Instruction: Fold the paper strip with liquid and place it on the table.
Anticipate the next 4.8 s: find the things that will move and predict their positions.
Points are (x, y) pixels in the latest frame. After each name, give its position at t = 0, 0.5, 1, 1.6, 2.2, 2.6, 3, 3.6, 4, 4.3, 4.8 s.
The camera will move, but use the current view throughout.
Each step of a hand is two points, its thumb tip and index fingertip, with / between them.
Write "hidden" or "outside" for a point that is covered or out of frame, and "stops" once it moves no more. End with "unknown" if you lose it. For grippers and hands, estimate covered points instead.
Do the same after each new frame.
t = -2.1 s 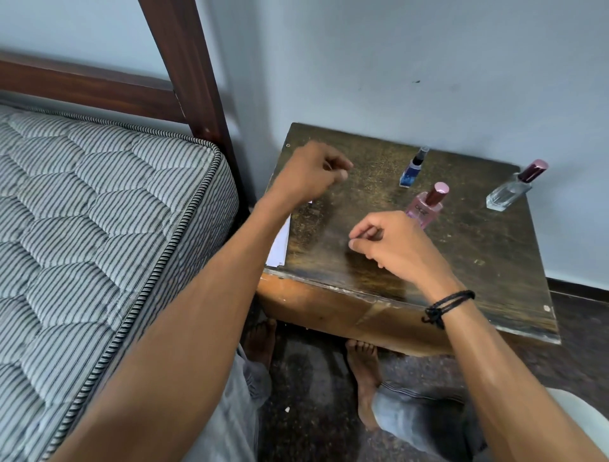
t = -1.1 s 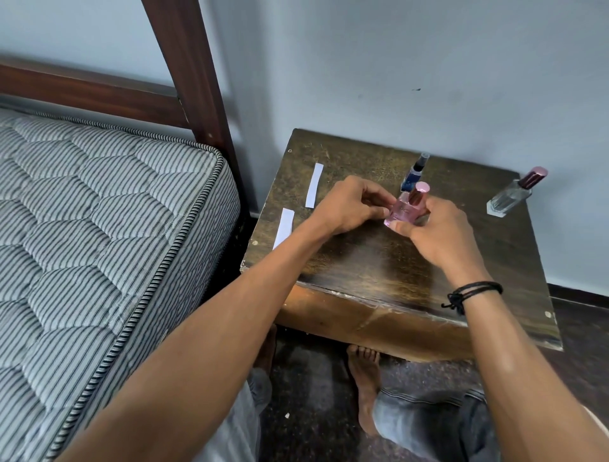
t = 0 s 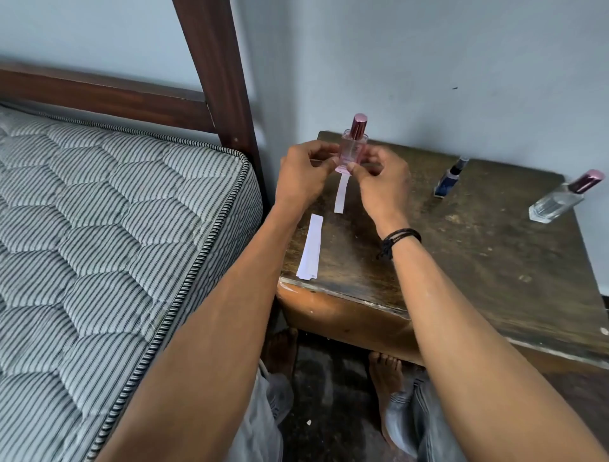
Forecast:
white paper strip: hidden hidden hidden hidden hidden hidden (311, 247) (323, 235) (331, 223) (332, 224) (340, 217)
left hand: (337, 160)/(337, 150) (340, 157)/(342, 150) (336, 160)/(337, 153) (316, 166)/(318, 161) (311, 220)/(312, 207) (302, 242)/(316, 212) (307, 240)/(316, 211) (307, 240)/(316, 212) (308, 239)/(315, 213) (316, 233)/(320, 214) (318, 232)/(318, 215)
right hand: (349, 163)/(355, 151) (350, 163)/(357, 150) (348, 168)/(355, 154) (379, 179)/(375, 169) (306, 276)/(313, 244) (300, 272)/(306, 244) (311, 255)/(312, 253) (332, 228)/(329, 232) (347, 212)/(343, 218) (346, 212)/(342, 218) (361, 204)/(358, 207)

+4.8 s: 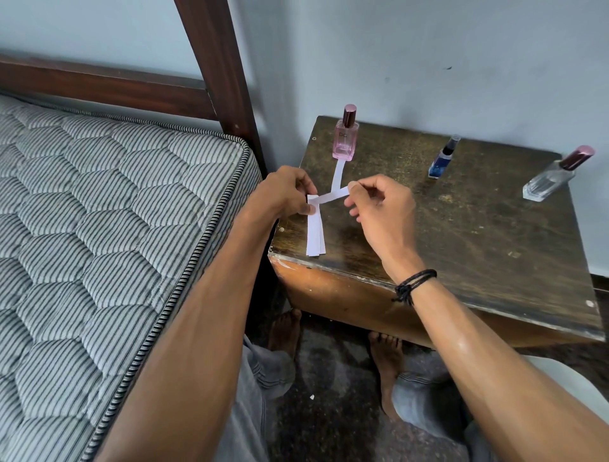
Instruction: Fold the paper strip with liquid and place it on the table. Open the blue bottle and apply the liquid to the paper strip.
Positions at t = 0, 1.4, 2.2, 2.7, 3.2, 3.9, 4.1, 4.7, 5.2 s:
small blue spray bottle: (442, 161) (442, 161) (442, 161) (442, 161) (444, 159) (456, 166) (453, 183) (435, 191) (435, 204)
white paper strip: (332, 196) (401, 195) (416, 227) (432, 221) (433, 216) (416, 233) stops
small clear bottle cap: (454, 141) (454, 141) (454, 141) (454, 141) (454, 141) (477, 137) (476, 154) (439, 159) (429, 173)
stack of white paper strips: (315, 227) (326, 211) stops
left hand: (314, 213)/(314, 196) (331, 180)/(327, 181) (403, 209)/(399, 202) (402, 200)/(402, 198) (401, 203)/(400, 197) (385, 204)/(401, 203) (388, 206)/(402, 201) (430, 165)/(429, 155) (425, 170)/(432, 162)
right hand: (353, 184)/(349, 187) (418, 184)/(413, 177) (425, 252)/(419, 249) (455, 208)/(451, 211) (427, 166)/(450, 148) (454, 164)/(455, 151) (452, 182)/(453, 167) (433, 187)/(427, 174) (431, 182)/(422, 185)

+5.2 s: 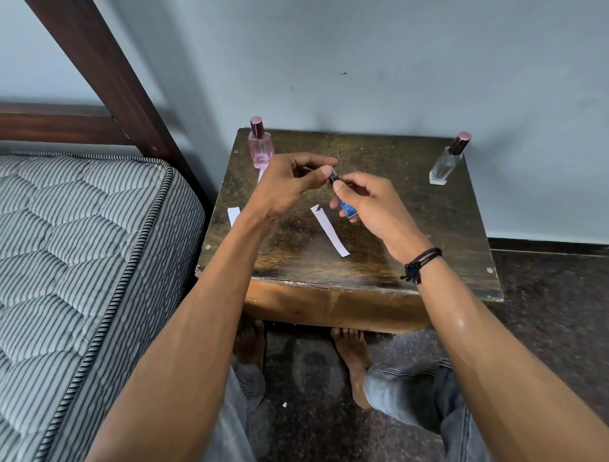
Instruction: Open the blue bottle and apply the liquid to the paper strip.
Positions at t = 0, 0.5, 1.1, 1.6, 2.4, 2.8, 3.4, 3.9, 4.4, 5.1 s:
small blue spray bottle: (344, 201) (344, 201) (342, 193) (344, 191) (362, 197) (365, 193) (372, 186) (367, 200) (358, 200) (363, 204)
small clear bottle cap: (331, 173) (331, 178) (330, 179) (331, 180) (302, 206) (288, 217) stops
left hand: (329, 171)/(335, 163) (327, 175)/(333, 171) (324, 175)/(328, 170) (328, 177)/(331, 171) (307, 192)/(307, 187) (291, 218)/(291, 212) (311, 197)/(306, 194) (314, 213)/(315, 209) (309, 199)/(315, 196) (308, 192)/(314, 190)
right hand: (337, 182)/(331, 186) (336, 186)/(331, 192) (334, 185)/(331, 192) (337, 186)/(334, 192) (362, 180)/(350, 180) (356, 180)/(360, 159) (355, 184)/(357, 159) (355, 197)/(350, 177) (353, 192)/(342, 180) (364, 192)/(348, 185)

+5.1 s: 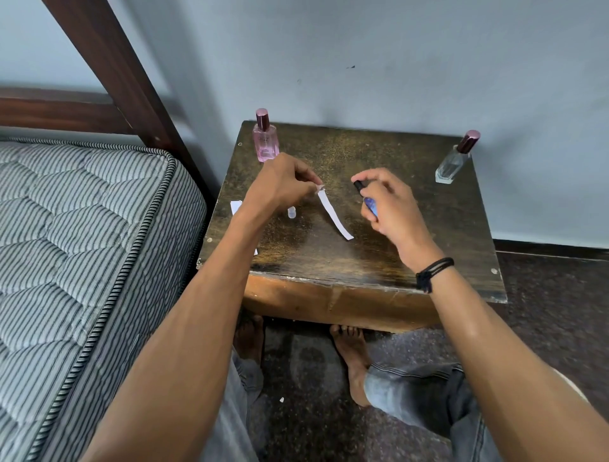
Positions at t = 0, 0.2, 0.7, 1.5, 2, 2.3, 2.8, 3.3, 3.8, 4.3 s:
small blue spray bottle: (368, 201) (354, 211) (349, 216) (347, 218) (357, 209) (348, 219) (344, 223) (345, 223) (373, 194) (374, 186)
white paper strip: (334, 215) (333, 213) (331, 208) (333, 210) (332, 213) (324, 203) (323, 203) (325, 204) (323, 208) (325, 211)
left hand: (312, 187)/(319, 185) (312, 188)/(318, 186) (316, 189)/(319, 187) (319, 193)/(320, 190) (314, 189)/(317, 186) (306, 184)/(309, 179) (304, 183)/(307, 178) (307, 184)/(309, 180) stops
right hand: (370, 188)/(354, 181) (347, 206)/(337, 194) (341, 212)/(338, 198) (342, 214)/(341, 203) (351, 206)/(348, 191) (341, 214)/(338, 203) (340, 217)/(338, 208) (339, 219)/(340, 211) (366, 192)/(363, 174) (370, 183)/(373, 174)

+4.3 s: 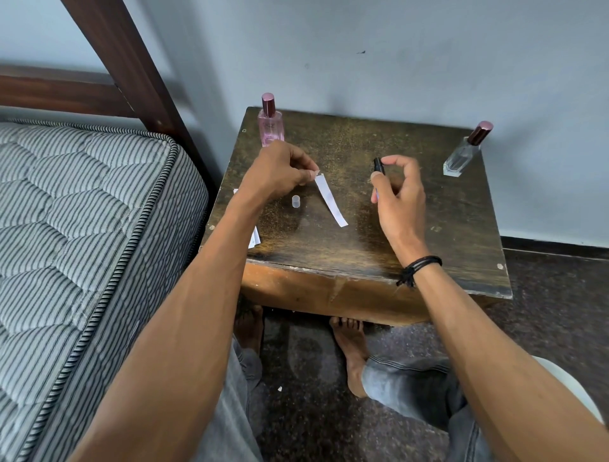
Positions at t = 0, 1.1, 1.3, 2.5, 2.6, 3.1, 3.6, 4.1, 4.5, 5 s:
small blue spray bottle: (382, 176) (373, 188) (372, 186) (361, 185) (362, 185) (363, 190) (364, 188) (366, 189) stops
small clear bottle cap: (296, 201) (296, 201) (296, 199) (346, 168) (346, 167) (346, 173) (347, 175) stops
left hand: (312, 175)/(315, 172) (303, 210)/(314, 190) (296, 207)/(308, 198) (342, 169)/(343, 160) (343, 170)/(343, 162) (344, 174)/(345, 164) (343, 174)/(343, 164) (345, 176)/(343, 166) (345, 176)/(344, 168) (346, 180)/(347, 170)
right hand: (377, 174)/(381, 164) (371, 177)/(378, 167) (369, 177)/(375, 168) (356, 184)/(359, 175) (354, 185)/(359, 175) (346, 191)/(359, 179) (350, 191)/(360, 181) (352, 190)/(360, 182) stops

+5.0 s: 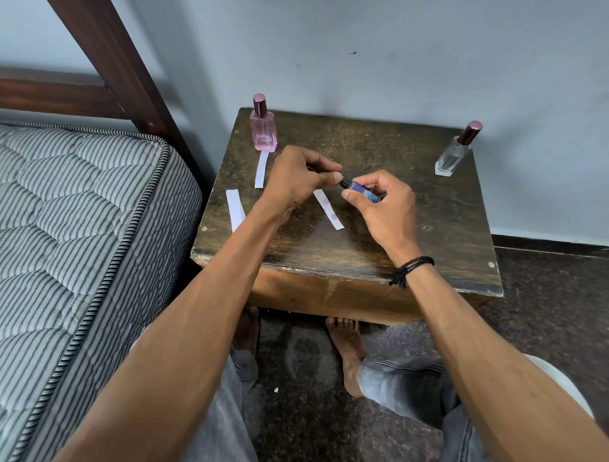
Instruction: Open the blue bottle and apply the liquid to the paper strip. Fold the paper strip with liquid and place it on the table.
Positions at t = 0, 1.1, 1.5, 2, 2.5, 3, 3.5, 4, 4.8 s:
small blue spray bottle: (362, 191) (344, 179) (289, 171) (278, 187) stops
white paper strip: (327, 208) (327, 208) (327, 208) (327, 207) (331, 204) (337, 203) (353, 191) (352, 178) (347, 170)
small clear bottle cap: (341, 179) (329, 155) (289, 146) (281, 164) stops
left hand: (339, 180)/(339, 170) (333, 163)/(331, 146) (291, 158)/(289, 139) (282, 178)/(284, 162) (283, 183)/(285, 163) (332, 171)/(326, 173) (333, 217)/(337, 215) (341, 199)/(336, 200) (336, 193)/(337, 194)
right hand: (346, 191)/(354, 186) (331, 175)/(342, 167) (320, 177)/(322, 173) (309, 180)/(307, 177) (325, 172)/(325, 173) (344, 171)/(342, 173) (361, 160)/(357, 159) (354, 151)/(351, 148) (351, 138)/(347, 137)

